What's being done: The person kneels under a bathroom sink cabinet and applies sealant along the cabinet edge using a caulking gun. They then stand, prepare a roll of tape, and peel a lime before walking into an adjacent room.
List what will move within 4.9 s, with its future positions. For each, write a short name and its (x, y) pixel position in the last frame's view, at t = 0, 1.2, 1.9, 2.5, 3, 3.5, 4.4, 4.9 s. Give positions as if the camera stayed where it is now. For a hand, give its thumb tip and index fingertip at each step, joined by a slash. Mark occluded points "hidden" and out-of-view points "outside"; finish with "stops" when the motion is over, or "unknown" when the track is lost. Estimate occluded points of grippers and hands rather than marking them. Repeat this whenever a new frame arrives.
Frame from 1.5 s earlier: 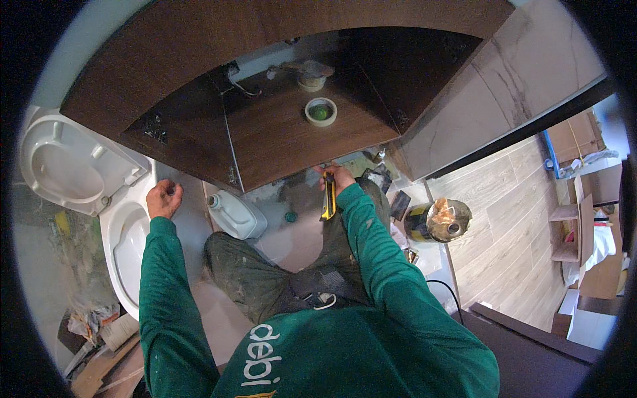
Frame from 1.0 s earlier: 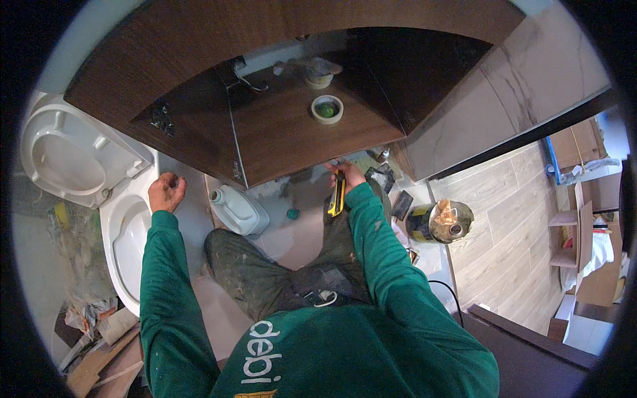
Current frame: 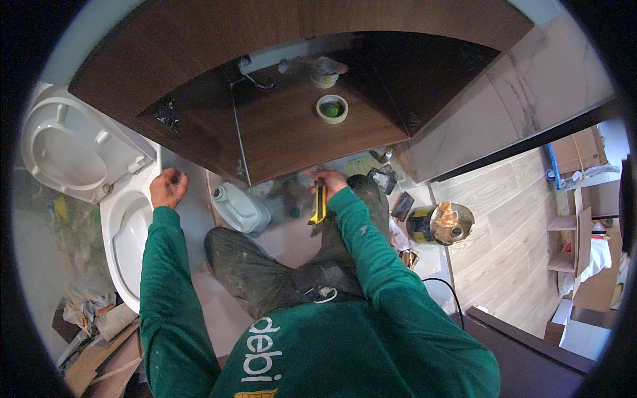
yellow and black utility knife: (320, 201) (309, 206) (306, 207) (308, 223) (316, 279) (363, 272) (418, 245) (386, 223)
right hand: (319, 172)/(316, 168) (306, 177)/(304, 172) (306, 177)/(303, 173) (322, 184)/(310, 176) (365, 196)/(345, 182) (382, 196)/(366, 184) (403, 213)/(405, 213) (386, 202)/(384, 201)

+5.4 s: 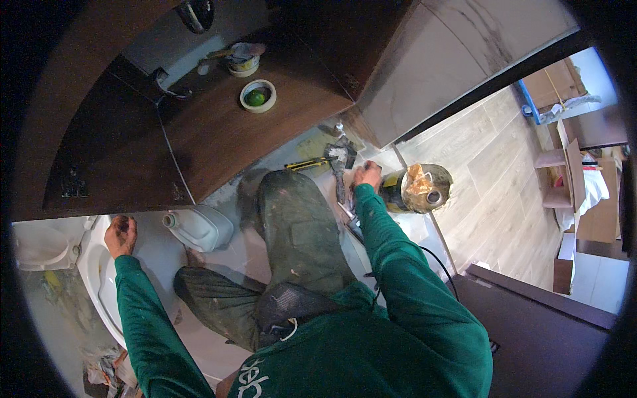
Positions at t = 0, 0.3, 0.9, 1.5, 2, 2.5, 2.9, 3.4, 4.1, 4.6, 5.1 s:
dark gray sandpaper sheet: (372, 167) (371, 170) (366, 140) (338, 121) (330, 128) (372, 109) (350, 122) (323, 137) (288, 154) (292, 154) (306, 141)
right hand: (357, 167)/(369, 161) (365, 170)/(374, 170) (372, 140)/(370, 138) (341, 118)/(342, 119) (343, 114)/(344, 117) (370, 113)/(369, 112) (360, 119)/(356, 116) (339, 136)/(338, 133) (313, 134)/(309, 134) (298, 146)/(298, 147) (299, 143)/(299, 140)

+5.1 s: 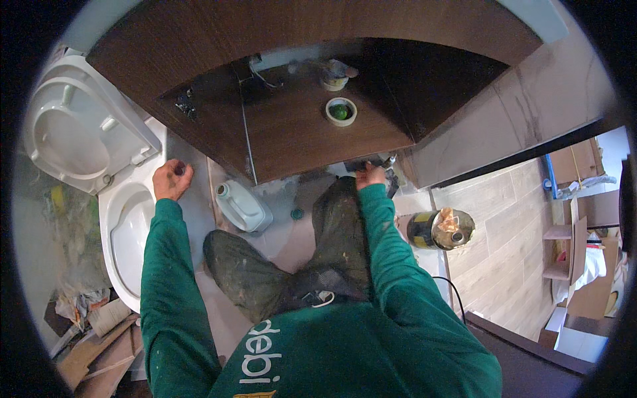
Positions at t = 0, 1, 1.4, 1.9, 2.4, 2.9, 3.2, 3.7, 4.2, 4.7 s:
dark gray sandpaper sheet: (362, 163) (337, 168) (384, 156) (344, 167) (368, 164) (371, 170) (359, 165) (326, 174) (283, 186) (328, 170)
right hand: (356, 163)/(356, 160) (351, 166)/(351, 170) (395, 160)/(395, 162) (362, 157)/(366, 159) (380, 153)/(377, 154) (376, 165)/(370, 163) (363, 162)/(360, 160) (331, 169)/(324, 172) (299, 181)/(294, 180) (338, 170)/(334, 166)

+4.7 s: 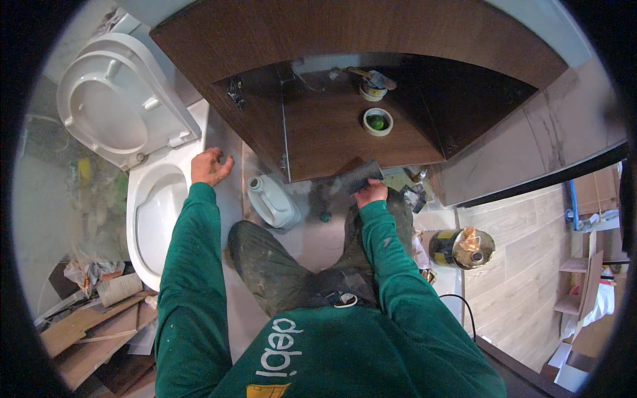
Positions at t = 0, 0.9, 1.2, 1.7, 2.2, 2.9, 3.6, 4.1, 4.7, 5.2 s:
dark gray sandpaper sheet: (360, 177) (368, 199) (378, 180) (360, 180) (346, 181) (417, 220) (409, 252) (395, 216) (390, 180) (429, 171)
left hand: (230, 159)/(219, 157) (228, 157)/(218, 156) (229, 158)/(219, 157) (231, 156)/(220, 152) (235, 155)/(226, 154) (235, 154)/(227, 153) (306, 179)/(314, 180) (337, 172)/(340, 173) (335, 168)/(337, 171) (311, 170)/(313, 174)
right hand: (369, 179)/(366, 174) (381, 194)/(379, 196) (378, 178)/(374, 177) (361, 180)/(361, 180) (353, 172)/(349, 173) (424, 223)/(421, 223) (419, 251)/(415, 251) (404, 212)/(398, 211) (399, 173)/(398, 176) (429, 165)/(426, 164)

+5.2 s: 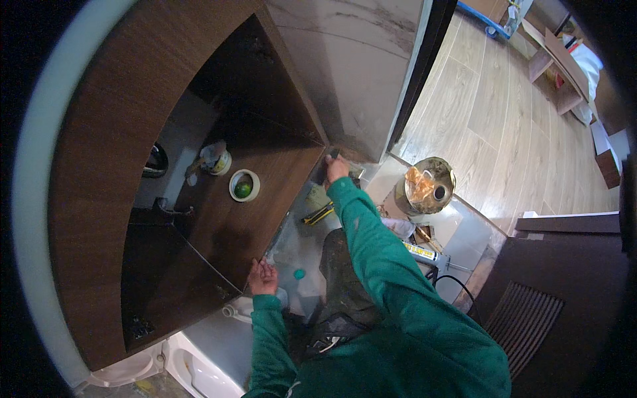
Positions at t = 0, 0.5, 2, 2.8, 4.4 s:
dark gray sandpaper sheet: (330, 158) (325, 161) (292, 232) (318, 227) (296, 252)
left hand: (252, 260)/(257, 260) (253, 269)/(256, 267) (260, 266)/(262, 262) (256, 269)/(258, 266) (258, 283)/(263, 277)
right hand: (324, 155)/(323, 154) (319, 156)/(322, 162) (280, 221)/(287, 220) (316, 212)/(320, 216) (300, 248)/(298, 247)

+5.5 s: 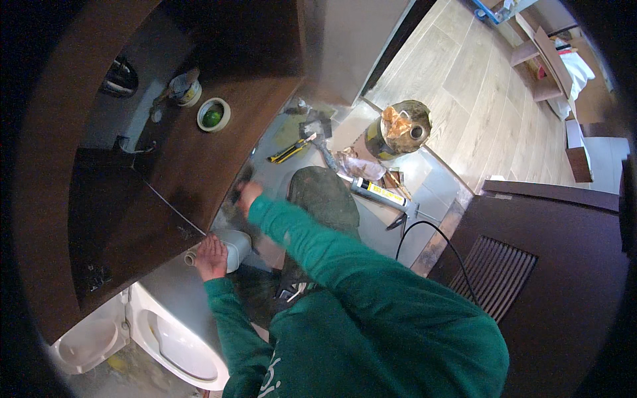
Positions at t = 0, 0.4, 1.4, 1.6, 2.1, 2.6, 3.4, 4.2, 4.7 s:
dark gray sandpaper sheet: (240, 186) (233, 192) (270, 130) (291, 104) (316, 89) (223, 218) (260, 187) (280, 125) (310, 87)
left hand: (200, 243)/(206, 238) (199, 283)/(201, 277) (275, 317)/(258, 320) (278, 317)/(264, 321) (284, 320)/(267, 323) (281, 318)/(264, 318) (171, 288)/(167, 287) (168, 291)/(167, 292) (167, 293)/(167, 294)
right hand: (232, 191)/(234, 193) (225, 208)/(227, 206) (267, 148)/(265, 137) (288, 117)/(289, 113) (308, 99)/(309, 94) (226, 221)/(226, 213) (263, 179)/(259, 178) (285, 122)/(285, 122) (316, 84)/(314, 85)

